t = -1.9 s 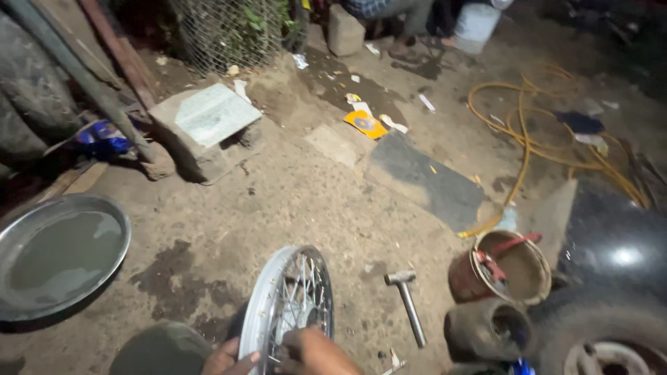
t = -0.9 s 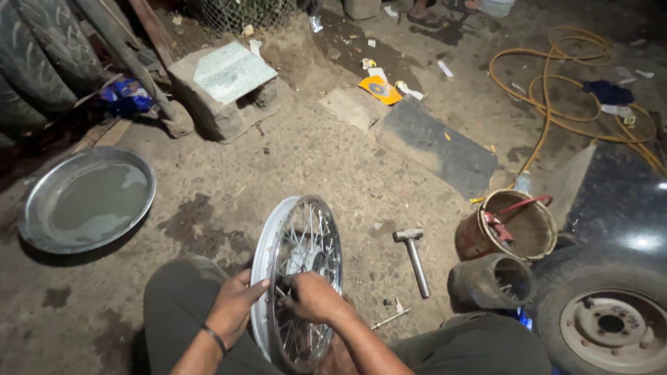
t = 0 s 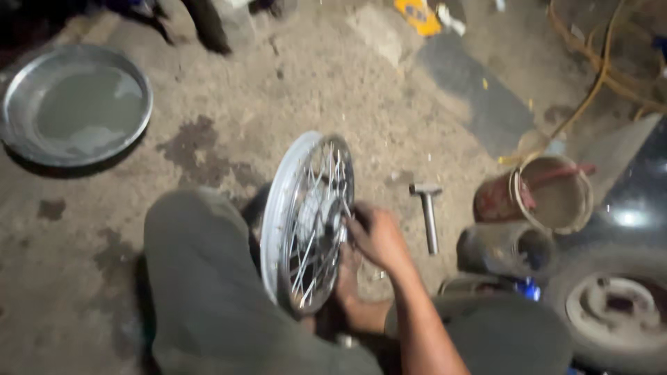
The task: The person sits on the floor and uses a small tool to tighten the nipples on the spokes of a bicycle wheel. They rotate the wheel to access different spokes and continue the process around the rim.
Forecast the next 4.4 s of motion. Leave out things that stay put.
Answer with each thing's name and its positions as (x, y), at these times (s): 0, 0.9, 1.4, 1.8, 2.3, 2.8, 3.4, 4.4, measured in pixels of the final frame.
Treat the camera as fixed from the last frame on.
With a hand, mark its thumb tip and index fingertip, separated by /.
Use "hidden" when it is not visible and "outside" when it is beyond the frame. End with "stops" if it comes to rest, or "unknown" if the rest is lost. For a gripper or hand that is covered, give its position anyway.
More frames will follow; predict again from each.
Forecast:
silver spoked wheel: (308, 223) (308, 211) stops
small metal spoke wrench: (347, 209) (300, 237) (284, 242) (278, 242) (286, 240) (280, 250) (279, 251) (320, 213)
left hand: (174, 75)/(159, 40) (244, 203)/(259, 208) (262, 206)/(269, 213) (268, 204)/(278, 216) (270, 204)/(280, 215) (269, 205)/(280, 216) (270, 204)/(280, 215) (260, 194)/(274, 201)
right hand: (345, 218)/(348, 208) (308, 241)/(311, 238) (292, 246)/(296, 242) (285, 258)/(288, 246) (295, 259)/(297, 243) (281, 258)/(281, 240) (277, 257)/(283, 241) (311, 216)/(309, 209)

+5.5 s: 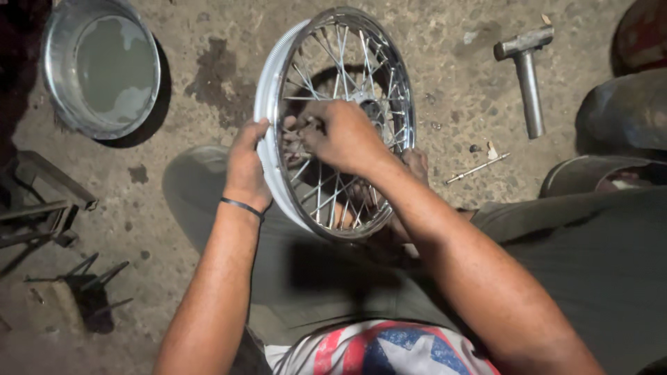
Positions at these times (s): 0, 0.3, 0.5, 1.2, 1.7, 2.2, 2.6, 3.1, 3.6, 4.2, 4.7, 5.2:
small metal spoke wrench: (310, 124) (330, 126) (310, 139) (331, 138) (298, 161) hidden hidden hidden (345, 142) (317, 165) (294, 178) (300, 196)
left hand: (262, 120)/(283, 122) (254, 115)/(277, 118) (259, 116)/(280, 119) (255, 118)/(275, 125) (255, 118)/(273, 130) (259, 118)/(273, 126) (263, 116)/(280, 120) (263, 122)/(279, 129) (287, 140)/(306, 148) (260, 120)/(292, 127) (260, 119)/(287, 125) (257, 121)/(286, 119)
right hand: (305, 136)/(302, 117) (324, 136)/(317, 119) (306, 149)/(301, 130) (343, 156)/(330, 135) (301, 166)/(302, 150) (311, 185)/(314, 174) (299, 148)/(303, 132) (300, 159)/(299, 144) (358, 149)/(357, 136) (319, 172)/(304, 147) (299, 173)/(292, 156) (299, 194)/(288, 179)

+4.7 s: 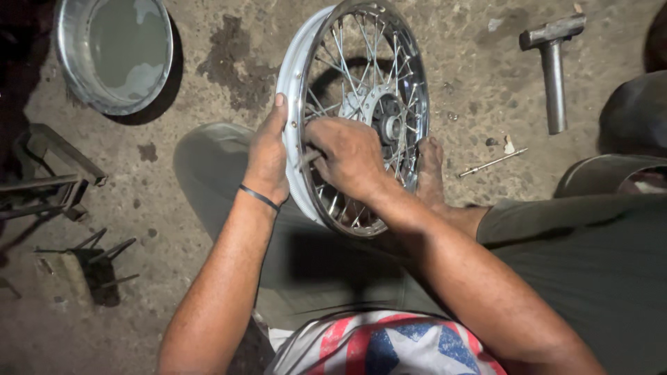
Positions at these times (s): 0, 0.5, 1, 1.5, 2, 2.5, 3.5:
silver spoked wheel: (353, 118) (353, 119) (351, 120) (376, 119) (357, 106) (356, 108) (382, 119)
small metal spoke wrench: (308, 158) (314, 177) (313, 195) (350, 153) (335, 128) (328, 136) (357, 185)
left hand: (277, 96)/(304, 104) (275, 98)/(303, 99) (278, 96)/(305, 101) (326, 106)/(338, 90) (275, 93)/(298, 101) (284, 97)/(299, 106) (344, 139)/(355, 81)
right hand: (314, 154)/(308, 136) (312, 176)/(303, 159) (328, 196)/(317, 182) (357, 150)/(351, 120) (346, 136)/(353, 127) (340, 139)/(344, 128) (359, 183)/(356, 172)

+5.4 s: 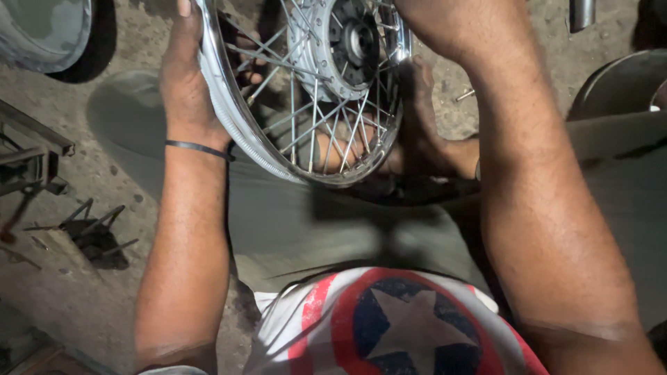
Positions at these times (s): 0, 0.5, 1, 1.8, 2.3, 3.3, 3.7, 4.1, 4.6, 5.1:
silver spoked wheel: (304, 50) (301, 47) (302, 36) (375, 41) (346, 48) (369, 49) (374, 44) (379, 51) (373, 51) (371, 53)
small metal spoke wrench: hidden hidden hidden outside outside (422, 30) (440, 47) (458, 64) (428, 48) (440, 13)
left hand: (178, 3)/(223, 14) (181, 3)/(222, 9) outside (376, 51)/(376, 19) (332, 32)/(347, 51) (371, 21)/(395, 15) (380, 4)/(389, 25) (395, 57)/(375, 66) (379, 56)/(407, 64) (385, 58)/(409, 57)

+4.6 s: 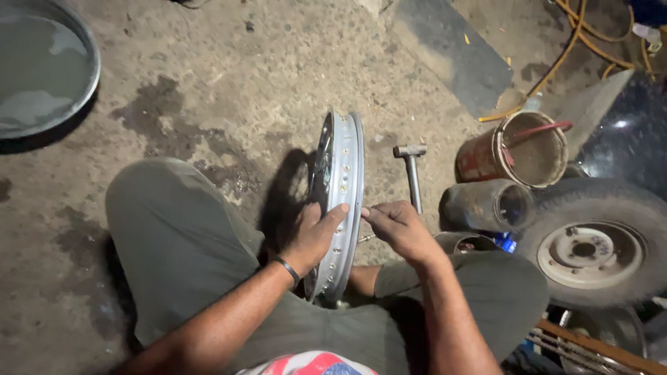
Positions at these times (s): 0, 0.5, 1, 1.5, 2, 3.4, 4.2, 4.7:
silver spoked wheel: (337, 206) (334, 207) (334, 200) (336, 203) (295, 192) (312, 183) (321, 182) (324, 181)
small metal spoke wrench: (364, 211) (367, 197) (366, 199) (365, 200) (321, 154) (343, 189) (349, 152) (345, 206)
left hand: (343, 209)/(351, 217) (344, 211)/(353, 214) (339, 196)/(337, 195) (341, 210)/(338, 208) (280, 186)/(283, 185) (310, 187)/(309, 188) (321, 186)/(322, 187) (324, 197)/(321, 191)
right hand: (364, 212)/(381, 236) (365, 177)/(370, 197) (357, 227)/(352, 237) (358, 209)/(359, 199) (327, 158)/(325, 145) (344, 196)/(343, 191) (354, 160)/(355, 151) (347, 216)/(348, 206)

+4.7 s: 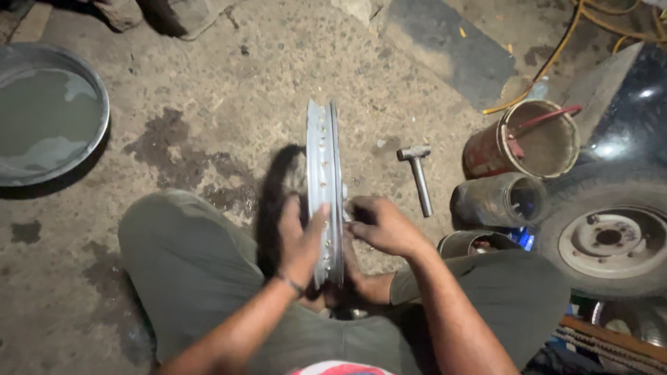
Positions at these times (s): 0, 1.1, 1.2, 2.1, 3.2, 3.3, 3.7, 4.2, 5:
silver spoked wheel: (325, 195) (321, 199) (324, 199) (332, 200) (340, 193) (331, 189) (335, 211) (339, 216) (337, 216)
small metal spoke wrench: (349, 217) (346, 202) (347, 203) (357, 213) (369, 195) (357, 224) (356, 223) (361, 220) (362, 205)
left hand: (326, 212)/(324, 205) (324, 193)/(331, 192) (323, 195)/(329, 196) (335, 213)/(339, 229) (342, 199)/(344, 202) (337, 193)/(341, 198) (340, 200)/(342, 200) (341, 207)/(343, 207) (338, 205)/(340, 195)
right hand: (352, 227)/(353, 217) (344, 193)/(350, 206) (343, 220)/(346, 235) (366, 203)/(366, 209) (377, 182)/(372, 201) (371, 215)/(368, 233) (357, 228)/(354, 238) (361, 219)/(360, 222) (367, 207)/(366, 208)

